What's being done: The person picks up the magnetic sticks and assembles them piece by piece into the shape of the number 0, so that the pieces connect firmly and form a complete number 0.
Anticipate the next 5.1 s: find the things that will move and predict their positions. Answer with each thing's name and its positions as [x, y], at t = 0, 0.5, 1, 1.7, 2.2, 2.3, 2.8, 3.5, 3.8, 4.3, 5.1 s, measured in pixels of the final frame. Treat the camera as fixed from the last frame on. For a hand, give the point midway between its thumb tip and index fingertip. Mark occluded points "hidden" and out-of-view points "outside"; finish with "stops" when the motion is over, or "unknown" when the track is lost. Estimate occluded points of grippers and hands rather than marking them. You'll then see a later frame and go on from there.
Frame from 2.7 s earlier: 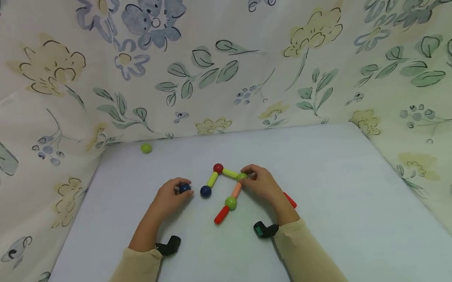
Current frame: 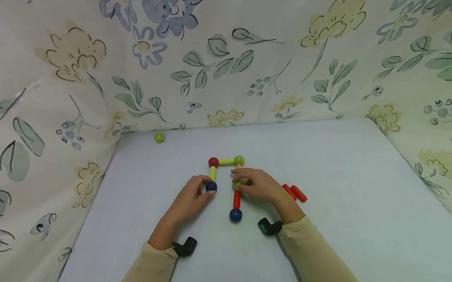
magnetic stick-and-ball assembly: [239, 169] [237, 171] [239, 169] [230, 175] [229, 177] [226, 174] [224, 165] stops
blue magnetic ball: [236, 215] [237, 215] [251, 211] [255, 212] [255, 212] [256, 206] [263, 174] [260, 171] stops
red magnetic stick: [299, 193] [299, 193] [299, 193] [299, 193] [299, 193] [299, 193] [299, 193] [298, 194] [284, 183] [241, 196] [242, 197]
left hand: [212, 188] [213, 186] [213, 187] [201, 177] [202, 181] [200, 180] [205, 187] stops
right hand: [234, 187] [233, 186] [239, 182] [234, 188] [246, 201] [247, 196] [269, 168] [298, 195] [283, 187] [240, 198] [237, 199]

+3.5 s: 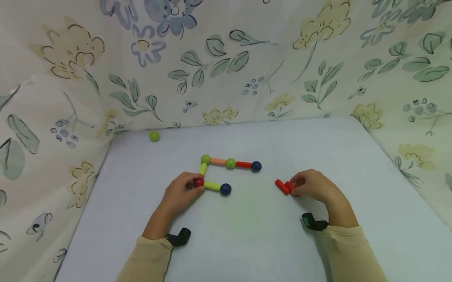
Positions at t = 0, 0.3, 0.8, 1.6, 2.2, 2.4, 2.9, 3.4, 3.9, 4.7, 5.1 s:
red magnetic stick: [292, 188] [279, 178] [238, 192] [239, 192] stops
red magnetic stick: [282, 187] [282, 187] [282, 187] [282, 187] [282, 187] [282, 187] [258, 180] [256, 179] [256, 179] stops
right hand: [292, 189] [277, 181] [237, 194] [234, 194] [276, 181] [278, 187] [258, 180] [258, 179] [259, 168] stops

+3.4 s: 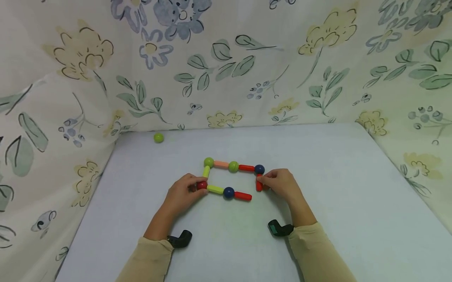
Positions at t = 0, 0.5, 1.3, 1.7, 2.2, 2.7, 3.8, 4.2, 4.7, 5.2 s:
green magnetic ball: [159, 138] [159, 138] [159, 138] [159, 138] [163, 155] [193, 178] [256, 198] stops
right hand: [261, 182] [262, 172] [259, 171] [260, 172] [259, 173] [259, 172] [259, 185] [258, 185] [259, 182] [253, 182]

